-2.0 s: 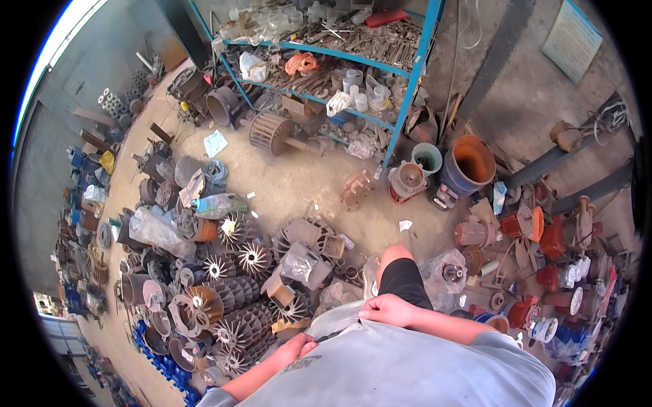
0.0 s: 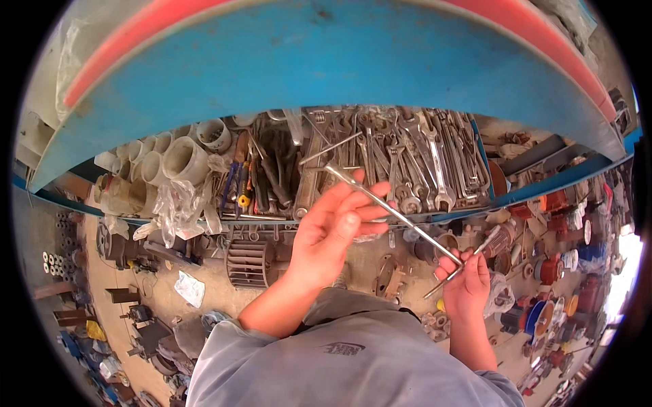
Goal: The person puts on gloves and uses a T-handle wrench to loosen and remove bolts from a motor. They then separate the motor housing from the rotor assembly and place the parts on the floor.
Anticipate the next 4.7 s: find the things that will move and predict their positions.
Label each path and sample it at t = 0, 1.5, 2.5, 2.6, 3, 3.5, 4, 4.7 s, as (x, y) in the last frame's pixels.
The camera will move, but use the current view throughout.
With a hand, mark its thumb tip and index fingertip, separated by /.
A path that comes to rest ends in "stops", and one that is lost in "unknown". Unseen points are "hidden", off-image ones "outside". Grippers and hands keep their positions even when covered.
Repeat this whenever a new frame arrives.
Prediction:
steel T-handle socket wrench: (402, 219) (419, 262) (501, 332) (503, 335) (513, 406) outside outside outside
left hand: (349, 215)/(361, 180) (366, 261)/(394, 225) (512, 302)/(499, 312) (518, 305)/(504, 315) (533, 319)/(522, 325) (496, 372)/(504, 361) (522, 372)/(519, 367) (533, 389)/(532, 380)
right hand: (475, 259)/(465, 257) (491, 303)/(499, 279) (493, 348)/(491, 342) (495, 349)/(493, 343) (498, 401)/(497, 402) outside outside outside

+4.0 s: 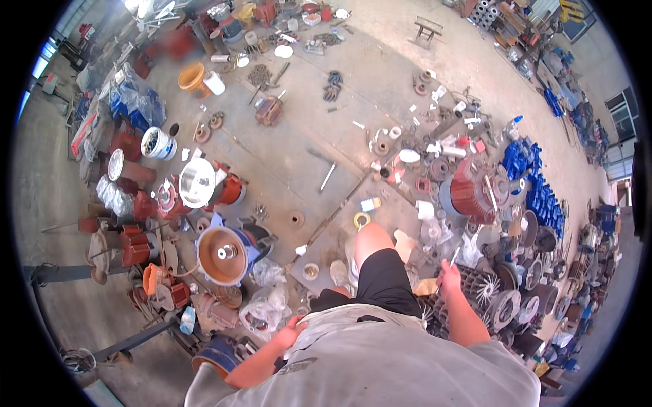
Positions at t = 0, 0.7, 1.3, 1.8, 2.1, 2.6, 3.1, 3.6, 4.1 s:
steel T-handle socket wrench: (454, 258) (382, 69) (320, 25) (305, 52) (298, 50) stops
dark coated work glove: (334, 78) (334, 78) (334, 78) (334, 78) (334, 78) (334, 83) (295, 45) (299, 57) (294, 50)
dark coated work glove: (331, 93) (331, 93) (331, 93) (331, 93) (331, 93) (326, 99) (292, 60) (301, 71) (305, 68)
left hand: (308, 324)/(304, 317) (321, 149)/(307, 160) (339, 82)/(335, 87) (349, 65)/(351, 71) (334, 80)/(332, 83) (328, 86)/(327, 87) (307, 58)/(305, 56) (297, 67)/(293, 64) (294, 63)/(291, 60)
right hand: (443, 260)/(445, 266) (386, 96)/(390, 110) (351, 46)/(354, 49) (322, 58)/(325, 58) (336, 65)/(336, 65) (340, 83)/(341, 83) (308, 55)/(304, 55) (302, 65)/(298, 65) (293, 55)/(292, 51)

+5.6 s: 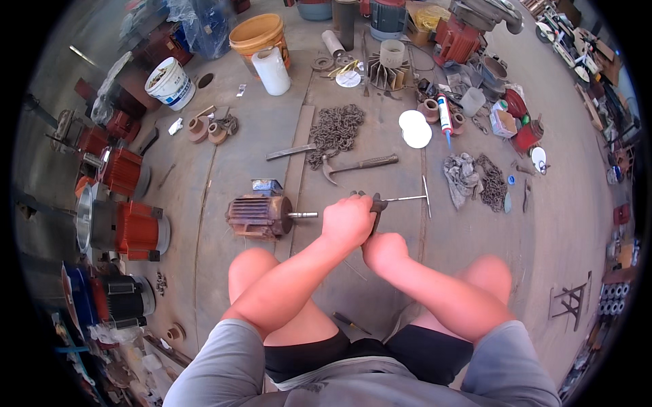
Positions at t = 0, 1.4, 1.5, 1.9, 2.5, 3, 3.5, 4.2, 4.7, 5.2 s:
dark coated work glove: (375, 209) (387, 190) (375, 190) (373, 195) (362, 187) (362, 213) (373, 180) (371, 177) (376, 186) (364, 178)
dark coated work glove: (359, 195) hidden hidden (372, 229) (367, 213) (362, 229) (355, 220) (347, 208) hidden hidden
left hand: (369, 213)/(363, 213) (374, 205)/(356, 186) (367, 206)/(361, 187) (356, 186)/(343, 171) (371, 180)/(361, 183) (352, 217)/(341, 211) (364, 201)/(361, 194) (383, 210)/(365, 201) (378, 198)/(366, 187) (388, 208)/(389, 202)
right hand: (370, 245)/(375, 245) (392, 189)/(382, 189) (390, 188)/(377, 191) (380, 194)/(378, 184) (373, 191)/(365, 191) (378, 223)/(374, 224) (384, 202)/(377, 208) (381, 174)/(375, 178) (377, 180)/(366, 182) (404, 164)/(367, 158)

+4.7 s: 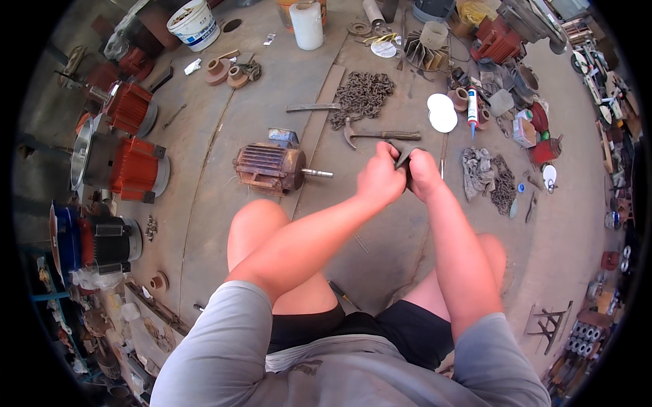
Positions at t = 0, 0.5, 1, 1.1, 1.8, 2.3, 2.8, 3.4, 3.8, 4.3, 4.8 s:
dark coated work glove: (403, 155) (401, 145) (408, 130) (419, 129) hidden hidden hidden hidden hidden hidden hidden
dark coated work glove: hidden hidden hidden (343, 191) (375, 222) (378, 167) (366, 169) (355, 171) (349, 172) (361, 173) (373, 173)
left hand: (403, 168)/(391, 155) (415, 180)/(418, 173) (390, 158)/(387, 148) (384, 168)/(383, 161) (415, 186)/(409, 192) (380, 136)/(369, 152) (370, 163)/(371, 157) (357, 147)/(334, 147) (352, 157)/(337, 162) (361, 158)/(357, 146) (374, 155)/(368, 150)
right hand: (403, 150)/(391, 150) (435, 140)/(396, 126) (431, 100)/(403, 94) (439, 99)/(420, 93) (409, 44)/(359, 55) (350, 38)/(334, 44) (306, 89)/(269, 125) (317, 163)/(324, 162) (338, 161)/(343, 156) (336, 139)/(350, 140) (328, 144)/(349, 121)

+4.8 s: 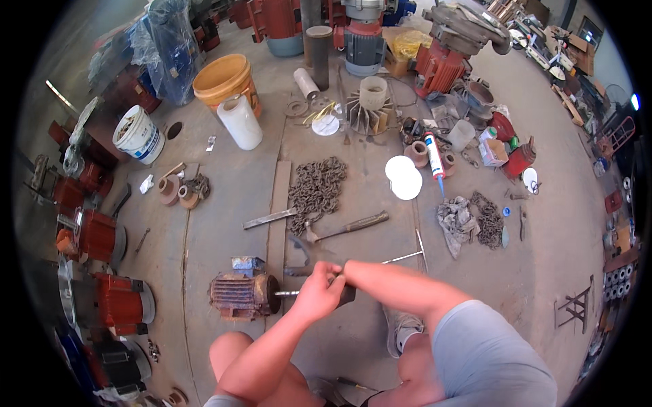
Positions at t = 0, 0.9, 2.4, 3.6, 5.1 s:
steel T-handle socket wrench: (400, 258) (400, 258) (400, 258) (400, 258) (384, 259)
dark coated work glove: (346, 295) (317, 289) (355, 270) (342, 296) hidden
left hand: (342, 278)/(335, 271) (299, 289)/(300, 279) (374, 266)/(374, 242) (333, 268)/(363, 252) (260, 261)/(237, 239)
right hand: (295, 266)/(311, 232) (317, 290)/(322, 304) (348, 310)/(348, 308) (350, 352)/(353, 355) (408, 269)/(410, 266)

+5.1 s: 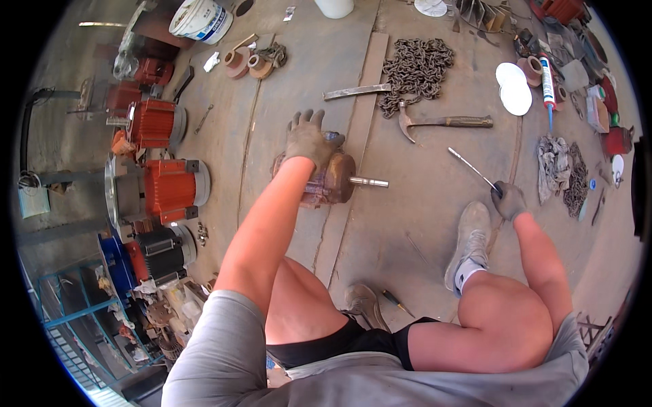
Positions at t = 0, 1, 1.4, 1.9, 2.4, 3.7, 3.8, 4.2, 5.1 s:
steel T-handle socket wrench: (476, 171) (455, 158) (440, 161) (430, 171) (434, 182) (377, 222) stops
small rusty electric motor: (320, 178) (308, 215) (308, 211) (324, 180) (313, 172) (319, 173) stops
left hand: (340, 137)/(315, 108) (318, 210)/(265, 195) (320, 201)/(269, 187) (352, 146)/(310, 127) (366, 168)/(341, 151) (386, 216)/(396, 221) stops
right hand: (496, 194)/(498, 191) (479, 182)/(479, 177) (468, 185)/(466, 179) (454, 190)/(443, 186) (461, 218)/(450, 195) (421, 244)/(409, 245) (421, 243)/(409, 244) (415, 247)/(406, 245) (421, 247)/(410, 229)

